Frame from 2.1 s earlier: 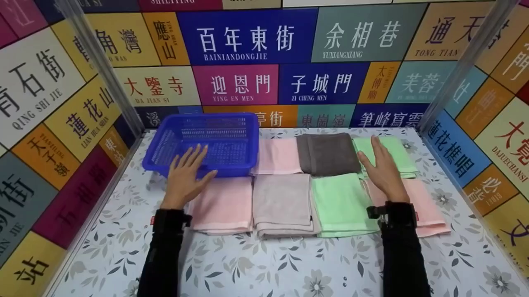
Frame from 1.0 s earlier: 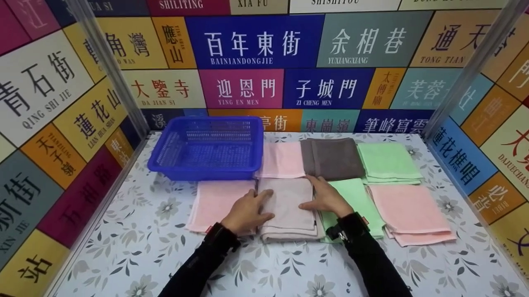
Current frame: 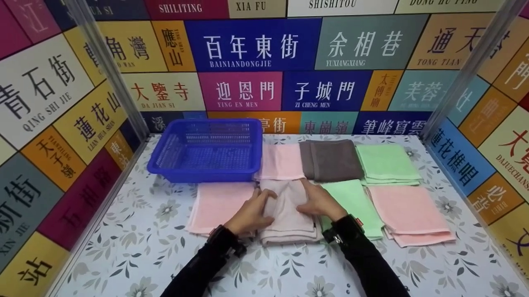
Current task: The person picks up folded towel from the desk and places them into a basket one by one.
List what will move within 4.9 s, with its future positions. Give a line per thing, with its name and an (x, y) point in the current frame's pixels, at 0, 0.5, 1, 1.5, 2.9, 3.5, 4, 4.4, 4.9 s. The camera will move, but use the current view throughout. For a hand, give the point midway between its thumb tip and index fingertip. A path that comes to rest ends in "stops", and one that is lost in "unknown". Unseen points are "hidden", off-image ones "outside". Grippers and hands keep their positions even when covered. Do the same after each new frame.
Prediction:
light gray folded towel: (288, 211) (287, 211) (289, 205) (274, 173) (234, 140) (231, 145) (231, 154) stops
left hand: (279, 205) (278, 204) (281, 195) (265, 169) (223, 137) (223, 146) (224, 159) (226, 165) (227, 166)
right hand: (305, 188) (299, 188) (303, 181) (292, 150) (252, 133) (249, 144) (251, 156) (249, 153) (248, 151)

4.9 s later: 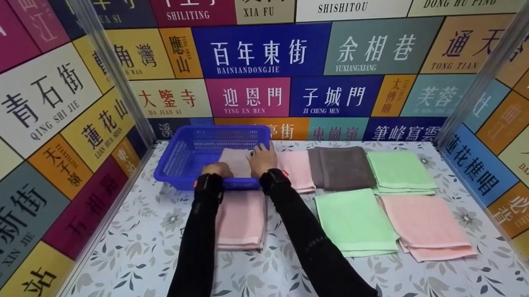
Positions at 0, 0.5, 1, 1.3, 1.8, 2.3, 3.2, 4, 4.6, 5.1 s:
pink folded towel: (240, 219) (240, 219) (240, 219) (240, 219) (232, 221) (259, 223) (269, 226) (270, 226) (273, 216) (273, 211)
left hand: (234, 174) (232, 172) (230, 154) (223, 190) (222, 199) (250, 202) (259, 203) (262, 201) (263, 196) (264, 190)
right hand: (255, 158) (258, 155) (261, 146) (268, 151) (269, 156) (270, 156) (295, 191) (288, 204) (292, 193) (292, 185)

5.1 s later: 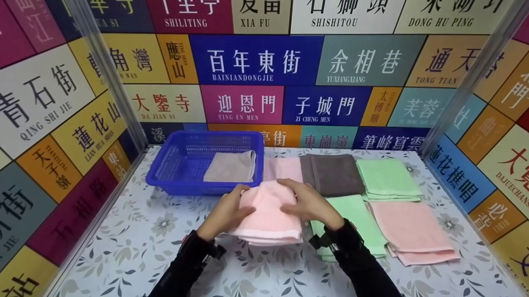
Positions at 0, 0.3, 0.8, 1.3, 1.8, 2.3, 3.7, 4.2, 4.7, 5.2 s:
pink folded towel: (267, 213) (268, 209) (264, 194) (244, 167) (235, 156) (231, 159) stops
pale pink folded towel: (283, 170) (283, 170) (283, 170) (283, 170) (283, 170) (283, 170) (283, 170) (276, 176) (280, 179) (275, 191)
left hand: (257, 195) (260, 193) (254, 184) (234, 169) (223, 158) (221, 162) (245, 167) (247, 174) stops
right hand: (284, 190) (282, 190) (280, 180) (266, 161) (255, 154) (252, 161) (261, 144) (277, 167) (276, 172) (275, 186)

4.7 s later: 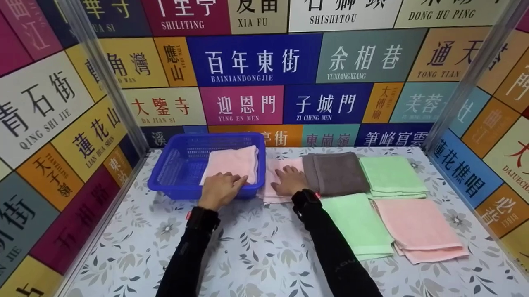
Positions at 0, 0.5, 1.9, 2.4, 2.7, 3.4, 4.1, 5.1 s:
pale pink folded towel: (283, 181) (280, 194) (282, 223) (284, 223) (284, 223) (285, 224) (287, 213) (275, 181)
left hand: (249, 176) (249, 175) (249, 169) (259, 206) (272, 206) (281, 216) (281, 207) (264, 180)
right hand: (279, 172) (278, 186) (290, 208) (303, 209) (301, 209) (297, 211) (300, 198) (289, 182)

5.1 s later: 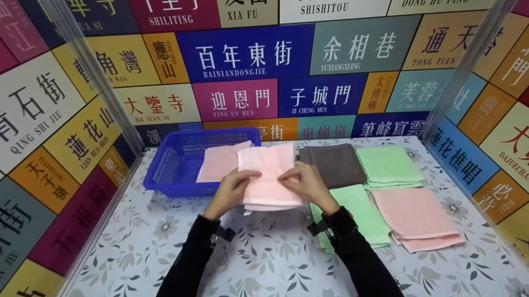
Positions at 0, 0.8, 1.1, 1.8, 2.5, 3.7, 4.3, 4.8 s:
pale pink folded towel: (269, 177) (235, 149) (231, 152) (229, 159) stops
dark gray folded towel: (333, 165) (333, 165) (333, 165) (333, 165) (333, 165) (302, 167) (283, 169) (282, 174)
left hand: (260, 175) (223, 152) (220, 154) (217, 162) (248, 170) stops
right hand: (285, 176) (257, 150) (250, 153) (252, 165) (262, 146) (311, 168) (286, 171) (285, 176)

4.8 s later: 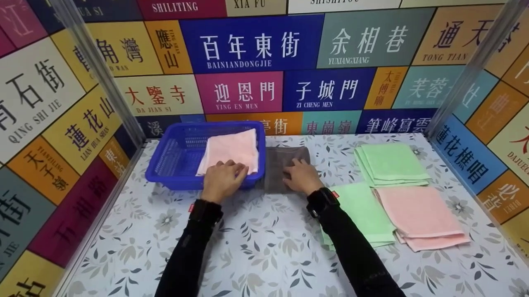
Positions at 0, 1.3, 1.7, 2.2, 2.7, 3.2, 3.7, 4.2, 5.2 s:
dark gray folded towel: (286, 169) (283, 205) (281, 217) (286, 216) (288, 217) (289, 217) (293, 209) (290, 195) (233, 147)
left hand: (251, 165) (251, 165) (251, 163) (265, 195) (283, 208) (287, 207) (289, 200) (282, 195) (223, 147)
right hand: (289, 171) (292, 213) (292, 223) (308, 202) (303, 202) (303, 203) (308, 196) (304, 184) (253, 138)

